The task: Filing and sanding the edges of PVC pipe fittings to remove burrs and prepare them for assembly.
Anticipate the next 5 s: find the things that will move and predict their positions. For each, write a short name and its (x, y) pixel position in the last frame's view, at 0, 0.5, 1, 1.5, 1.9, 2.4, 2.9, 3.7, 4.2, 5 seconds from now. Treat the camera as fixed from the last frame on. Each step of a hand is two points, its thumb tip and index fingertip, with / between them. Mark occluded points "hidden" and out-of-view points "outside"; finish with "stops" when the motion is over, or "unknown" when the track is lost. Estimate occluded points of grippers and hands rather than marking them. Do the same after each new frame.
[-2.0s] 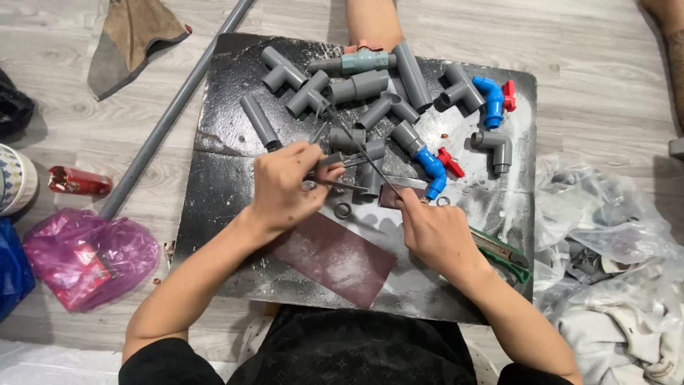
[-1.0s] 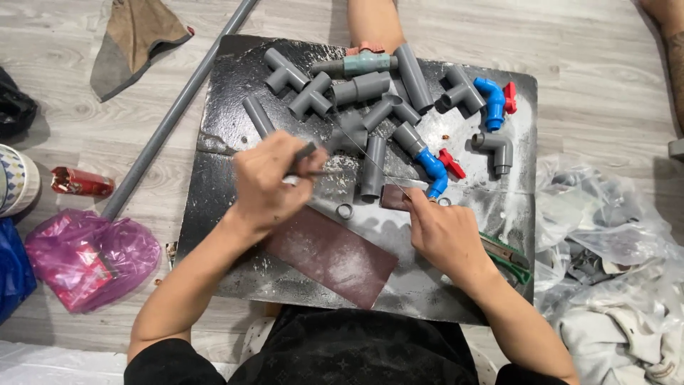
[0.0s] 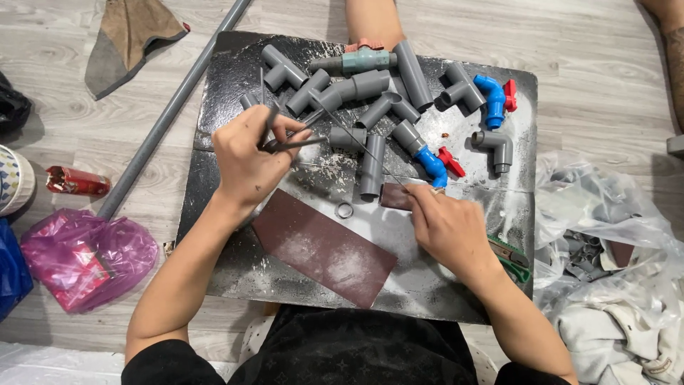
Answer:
gray PVC pipe split into thin prongs: (294, 126) (300, 132) (338, 172) (297, 134) (328, 165) (313, 151) (330, 155) (317, 159) (319, 161) (331, 168)
long thin metal file: (363, 148) (368, 152) (362, 153) (368, 156) (370, 160) (366, 157) (365, 152) (371, 146) (373, 148) (367, 156)
left hand: (306, 127)/(287, 142) (312, 131)/(291, 142) (345, 169)/(329, 181) (306, 127)/(295, 143) (337, 163)/(320, 175) (320, 147)/(308, 161) (332, 151)/(313, 174) (293, 112)/(302, 130) (317, 149)/(296, 137) (336, 164)/(325, 173)
right hand: (413, 196)/(414, 194) (413, 201)/(418, 201) (404, 200)/(411, 204) (411, 201)/(415, 205) (412, 199)/(418, 206) (409, 202)/(415, 209) (406, 198)/(415, 203) (412, 196)/(417, 201) (411, 196)/(418, 201) (411, 204)/(408, 196)

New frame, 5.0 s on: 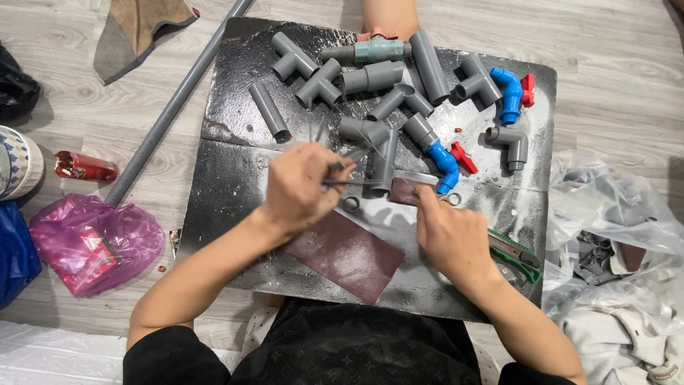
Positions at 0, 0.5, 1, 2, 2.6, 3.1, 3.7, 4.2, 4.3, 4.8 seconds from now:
gray PVC pipe split into thin prongs: (342, 164) (322, 140) (350, 168) (348, 161) (343, 159) (326, 144) (322, 139) (346, 162) (346, 163) (322, 139)
left hand: (347, 160)/(336, 169) (328, 141)/(315, 147) (352, 172)/(345, 176) (347, 161)/(339, 165) (347, 161)/(335, 171) (333, 143)/(323, 151) (330, 138)/(317, 147) (346, 164)/(337, 167) (346, 165)/(340, 169) (328, 143)/(317, 150)

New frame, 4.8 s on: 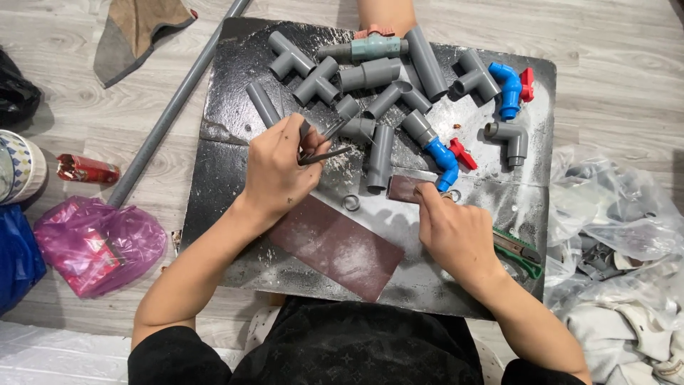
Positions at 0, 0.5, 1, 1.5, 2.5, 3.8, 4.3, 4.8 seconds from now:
gray PVC pipe split into thin prongs: (318, 137) (312, 130) (310, 129) (329, 152) (311, 141) (345, 163) stops
left hand: (325, 140)/(313, 148) (318, 129)/(309, 134) (317, 130)/(307, 132) (330, 153)/(327, 161) (318, 142)/(311, 148) (347, 165)/(337, 169) (347, 165)/(339, 170) (346, 168)/(343, 172)
right hand: (424, 196)/(424, 195) (426, 199)/(427, 196) (423, 200)/(425, 200) (416, 200)/(422, 203) stops

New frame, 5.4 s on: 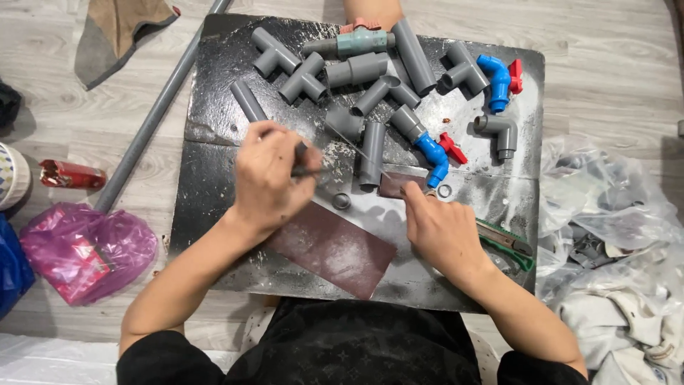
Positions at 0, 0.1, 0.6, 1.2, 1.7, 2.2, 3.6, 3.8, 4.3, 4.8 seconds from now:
gray PVC pipe split into thin prongs: (310, 153) (329, 159) (297, 130) (324, 154) (326, 154) (317, 148) (327, 159) (294, 126) (300, 129) (293, 126)
left hand: (317, 153)/(310, 156) (332, 162)/(326, 167) (304, 131)/(295, 139) (326, 154)/(314, 160) (320, 151)/(318, 158) (312, 144)/(313, 148) (332, 160)/(326, 162) (300, 126)/(291, 128) (304, 129)/(296, 135) (300, 126)/(291, 130)

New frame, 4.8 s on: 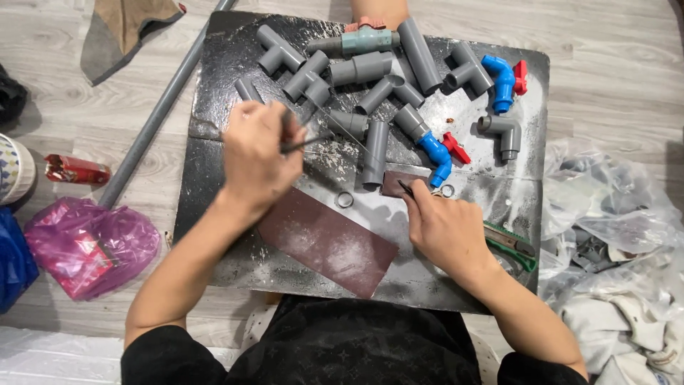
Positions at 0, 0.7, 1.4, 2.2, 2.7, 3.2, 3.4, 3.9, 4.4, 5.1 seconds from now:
gray PVC pipe split into thin prongs: (296, 125) (321, 147) (328, 158) (313, 136) (339, 166) (350, 164) (358, 162) (365, 166) stops
left hand: (303, 125)/(294, 129) (320, 140)/(316, 144) (330, 158)/(321, 154) (312, 134)/(305, 136) (341, 164)/(333, 163) (351, 165)/(345, 162) (355, 166)/(352, 161) (367, 169)/(363, 163) (364, 169)/(367, 162) (372, 168)/(369, 165)
right hand: (410, 198)/(420, 202) (403, 199)/(415, 205) (403, 197)/(416, 202) (402, 200)/(417, 205) (402, 200)/(416, 203) (405, 197)/(416, 200) (411, 195)/(415, 194) (420, 195)/(407, 164) (420, 205)/(402, 162) (422, 206)/(401, 162)

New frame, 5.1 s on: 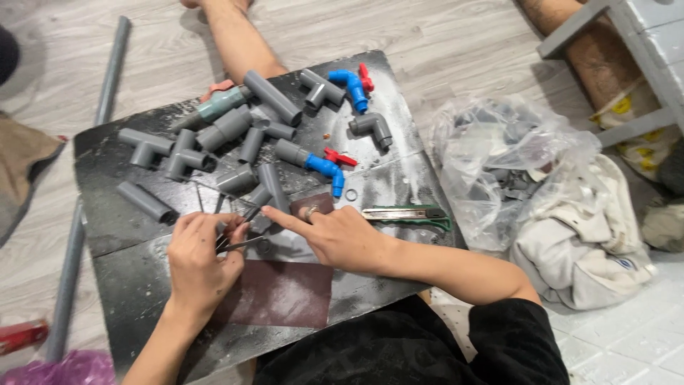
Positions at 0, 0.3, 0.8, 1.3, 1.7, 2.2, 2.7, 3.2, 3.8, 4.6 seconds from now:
gray PVC pipe split into thin prongs: (237, 221) (243, 223) (184, 216) (178, 217) (219, 229) (226, 219) (231, 220) (228, 213) (184, 222) (184, 225)
long thin metal file: (243, 200) (249, 203) (224, 203) (222, 200) (236, 210) (244, 203) (239, 205) (220, 203) (196, 200) (222, 210)
left hand: (244, 221)/(237, 221) (244, 232)/(245, 226) (194, 217)/(182, 216) (185, 212)/(173, 223) (221, 232)/(213, 231) (229, 230)/(220, 221) (231, 229)/(217, 223) (229, 216)/(217, 202) (196, 232)/(141, 210) (192, 225)/(170, 203)
right hand: (313, 230)/(267, 205) (312, 231)/(266, 204) (303, 236)/(260, 210) (298, 231)/(259, 210) (307, 232)/(260, 211) (314, 230)/(273, 209) (309, 236)/(275, 213) (321, 232)/(272, 208) (284, 242)/(244, 222) (287, 241)/(248, 217)

